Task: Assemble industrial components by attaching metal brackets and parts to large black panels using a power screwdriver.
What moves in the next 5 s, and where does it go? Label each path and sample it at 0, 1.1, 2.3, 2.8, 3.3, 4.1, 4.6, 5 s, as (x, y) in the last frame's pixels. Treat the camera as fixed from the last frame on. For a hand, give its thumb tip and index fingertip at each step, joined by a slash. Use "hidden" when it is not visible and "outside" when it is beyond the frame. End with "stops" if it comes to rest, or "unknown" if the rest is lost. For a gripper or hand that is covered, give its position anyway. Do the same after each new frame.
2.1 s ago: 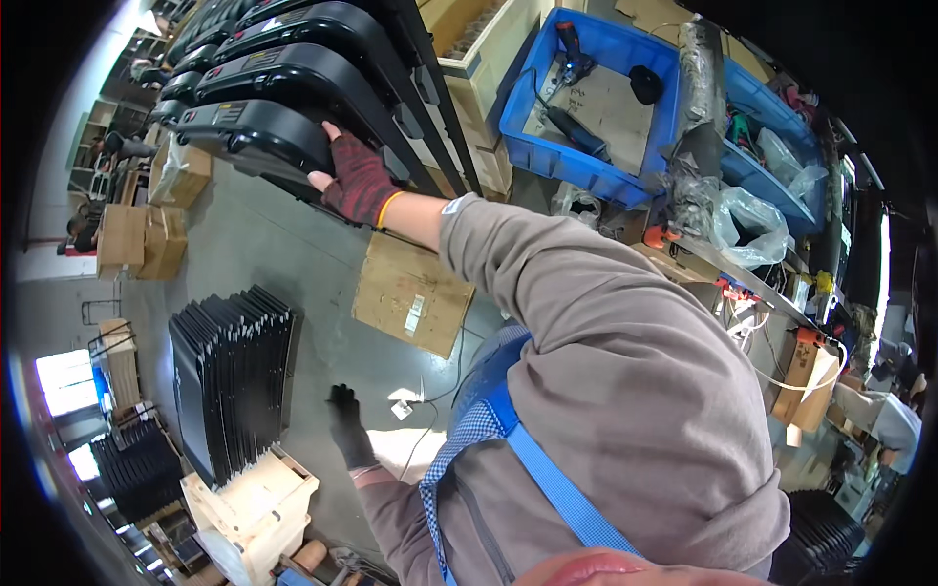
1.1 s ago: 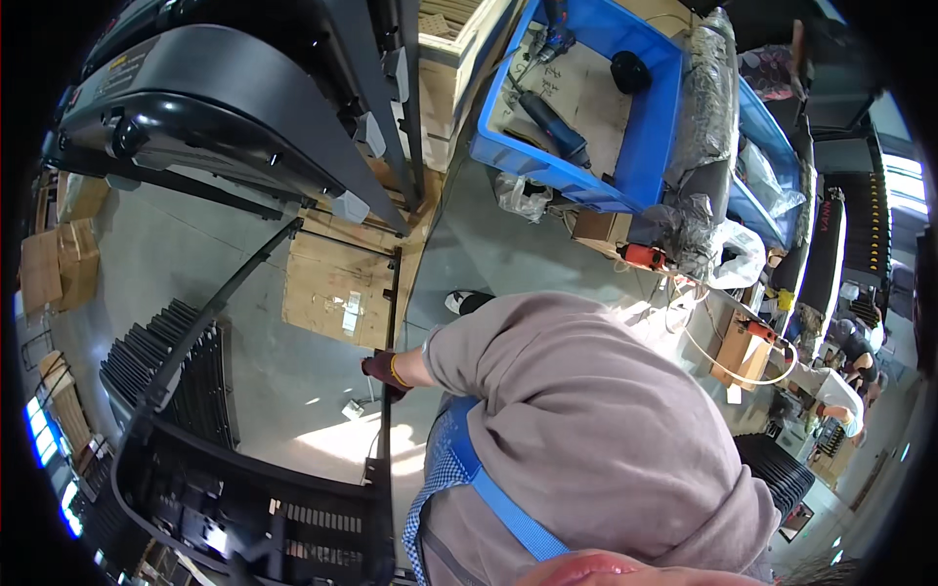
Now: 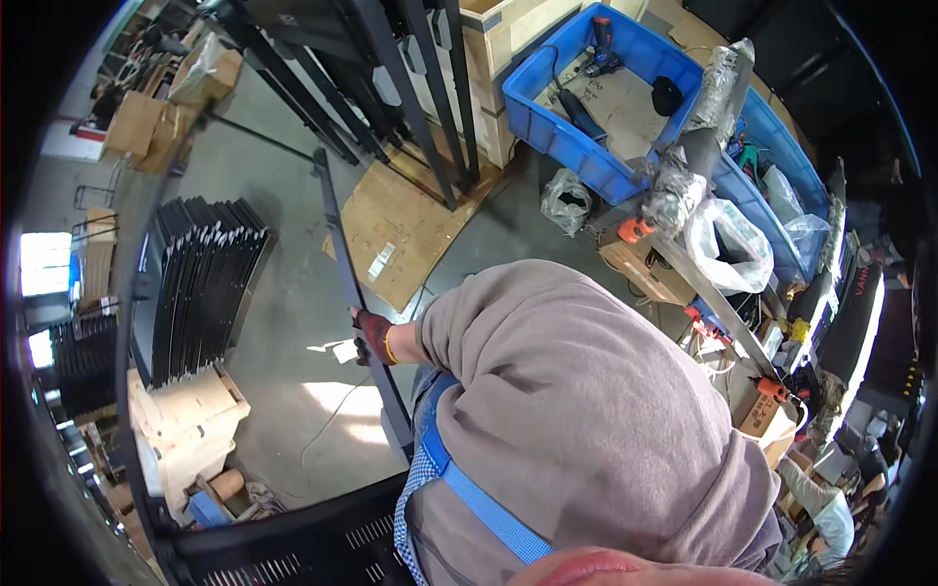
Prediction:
black metal treadmill base frame: (249, 410) (682, 110) (743, 217) (758, 210) (767, 191) stops
perforated sheet of black pads: hidden hidden (839, 294) (839, 294) (833, 280) (843, 266) (788, 232) (769, 225)
left hand: (265, 539)/(239, 532) (313, 126)/(270, 85) (671, 39)/(662, 21) (701, 76)/(694, 46) (666, 135)/(657, 100) (818, 270)/(809, 254) (761, 245)/(758, 231) (748, 232)/(746, 225)
right hand: (350, 308)/(353, 329) (829, 308)/(826, 306) (833, 362)/(828, 367) (829, 315)/(829, 307) (824, 299)/(824, 294) (835, 249)/(836, 239) (780, 248)/(785, 236) (755, 237)/(765, 233)

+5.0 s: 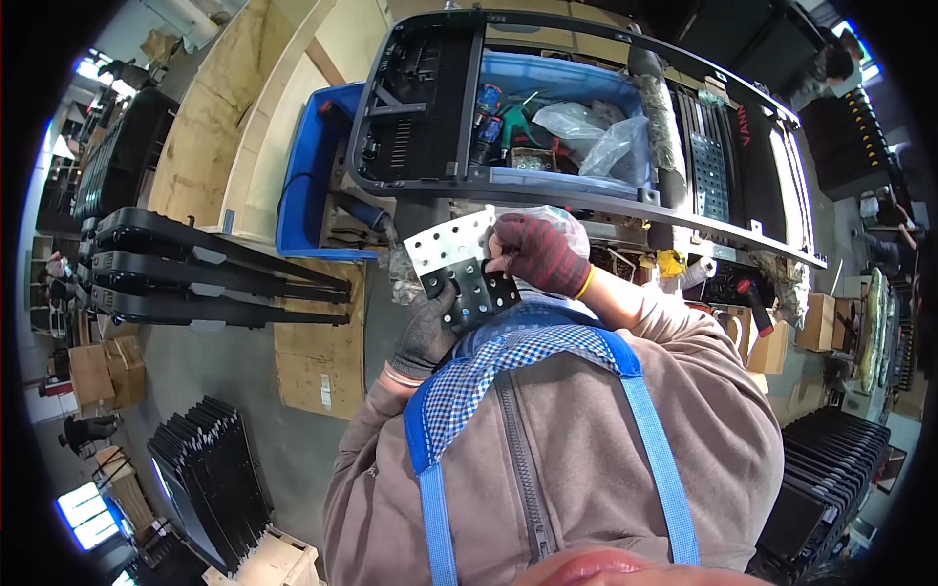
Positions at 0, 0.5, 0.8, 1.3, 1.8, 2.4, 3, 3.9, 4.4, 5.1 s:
perforated sheet of black pads: (462, 270) (408, 287) (406, 292) (421, 286) (525, 261) (586, 264) (609, 273) (703, 267) (719, 282) (729, 247)
left hand: (458, 283)/(471, 262) (419, 315)/(420, 292) (429, 324)/(424, 303) (425, 315)/(429, 292) (498, 270)/(517, 260) (570, 284)/(566, 269) (600, 306)/(579, 269) (674, 261)/(674, 261) (694, 300)/(690, 290) (698, 269)/(687, 251)
right hand: (492, 262)/(500, 249) (487, 162)/(488, 160) (480, 165)/(481, 164) (481, 193)/(485, 179) (542, 268)/(545, 258) (644, 187)/(639, 185) (651, 187)/(655, 178) (737, 237)/(740, 234) (742, 219)/(741, 218) (721, 257)/(728, 251)

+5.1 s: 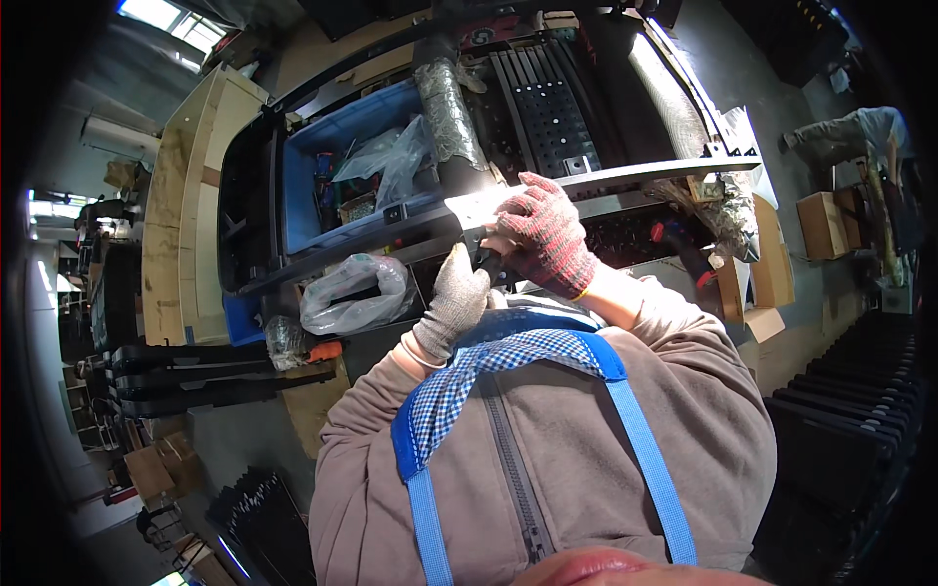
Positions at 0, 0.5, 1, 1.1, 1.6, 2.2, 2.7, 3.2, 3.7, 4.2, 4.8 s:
perforated sheet of black pads: (487, 227) (496, 233) (484, 233) (485, 233) (486, 226) (523, 128) hidden hidden hidden hidden hidden
left hand: (494, 261)/(483, 243) (489, 263)/(484, 246) (473, 267)/(469, 248) (473, 270)/(469, 248) (464, 271)/(474, 254) (449, 276)/(451, 257) (363, 420)/(365, 405) (371, 532)/(373, 520) (431, 531)/(433, 529) (416, 537)/(421, 533) (431, 529)/(437, 527)
right hand: (499, 239)/(498, 230) (613, 153)/(615, 150) (725, 142)/(720, 139) (722, 143)/(718, 141) (716, 137)/(720, 130) (559, 145)/(546, 127) (551, 130)/(551, 107) (351, 425)/(333, 421) (355, 466)/(350, 457) (330, 469)/(330, 463) (350, 462)/(352, 457)

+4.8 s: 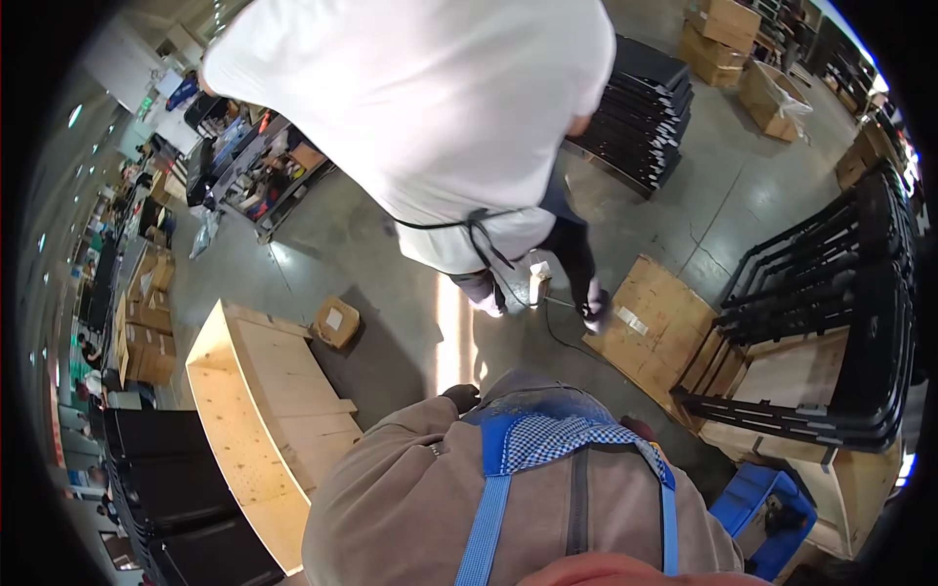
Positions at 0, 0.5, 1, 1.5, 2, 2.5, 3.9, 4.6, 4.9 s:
large black treadmill deck with belt: (638, 66) (638, 66) (638, 66) (638, 66) (592, 60) (589, 68) (615, 65) (754, 181) (775, 348)
left hand: (481, 403)/(476, 396) (500, 348)/(493, 343) (527, 306)/(522, 310) (522, 175)/(514, 176) (534, 118)/(527, 121) (516, 72)/(515, 82) (558, 69)/(571, 68) (707, 165)/(722, 181) (740, 280)/(738, 301)
right hand: (616, 427)/(617, 423) (659, 371)/(664, 370) (684, 255)/(685, 260) (686, 129)/(685, 134) (672, 110)/(678, 121) (659, 126)/(664, 135) (658, 70)/(670, 85) (645, 194)/(621, 206) (471, 236)/(461, 236)

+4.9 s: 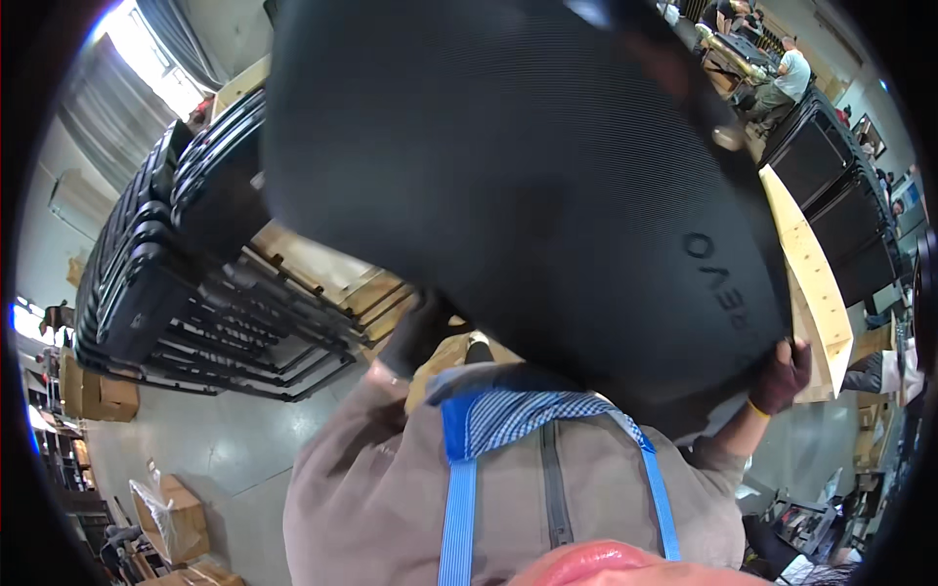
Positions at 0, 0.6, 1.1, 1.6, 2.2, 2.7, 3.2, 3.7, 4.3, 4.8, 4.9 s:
large black treadmill deck with belt: (535, 183) (686, 135) (632, 51) outside (517, 31) (514, 50) stops
orange pneumatic screwdriver: hidden hidden hidden hidden hidden hidden hidden (622, 48) (623, 99) (623, 88) (624, 88)
left hand: (456, 308)/(462, 290) (595, 131)/(602, 142) (592, 61)/(598, 69) (565, 19)/(573, 21) (566, 19)/(570, 25) (555, 58)/(552, 64) (545, 99)/(542, 105) (527, 106)/(521, 108) (520, 114)/(517, 116) (534, 80)/(533, 84) (537, 74)/(537, 78)
right hand: (781, 340)/(783, 344) (806, 297)/(807, 314) (781, 108)/(788, 118) outside outside outside outside (627, 40)/(626, 43) (624, 107)/(628, 110) (617, 88)/(621, 92) (617, 87)/(620, 91)

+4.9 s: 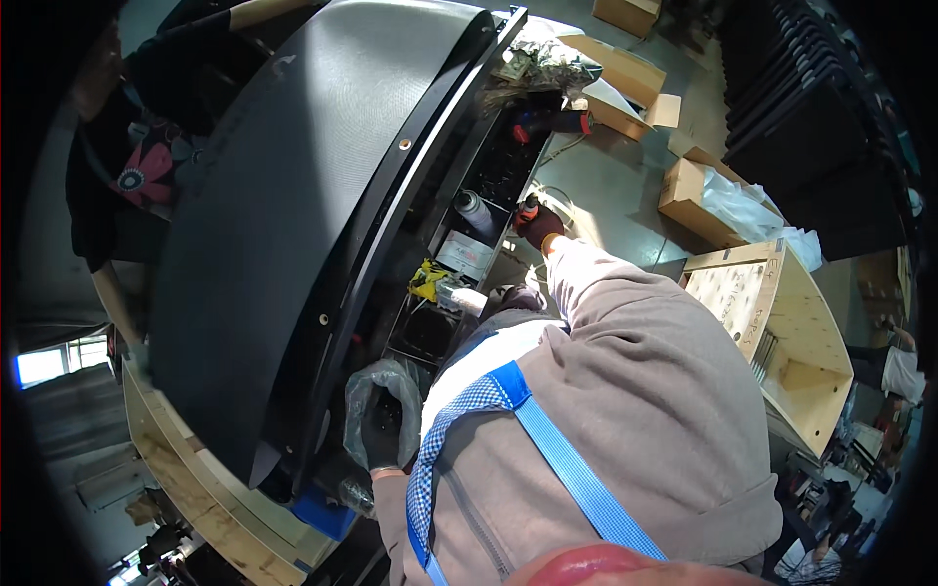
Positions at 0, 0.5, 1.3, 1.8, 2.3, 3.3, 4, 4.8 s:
orange pneumatic screwdriver: (528, 211) (559, 219) (667, 44) (611, 19) (599, 2) outside outside (520, 37)
handful of small screws: hidden hidden (406, 267) (503, 137) (514, 102) hidden (477, 171) (465, 167)
left hand: (380, 406)/(382, 392) (387, 411)/(381, 396) (378, 262)/(388, 264) (494, 135)/(498, 130) (513, 91)/(507, 95) (508, 74)/(513, 75) (460, 163)/(459, 158) (452, 178)/(449, 169)
right hand: (515, 222)/(522, 213) (542, 215)/(545, 202) (683, 74)/(675, 12) (631, 42)/outside (609, 25)/outside outside outside (532, 65)/(497, 14)

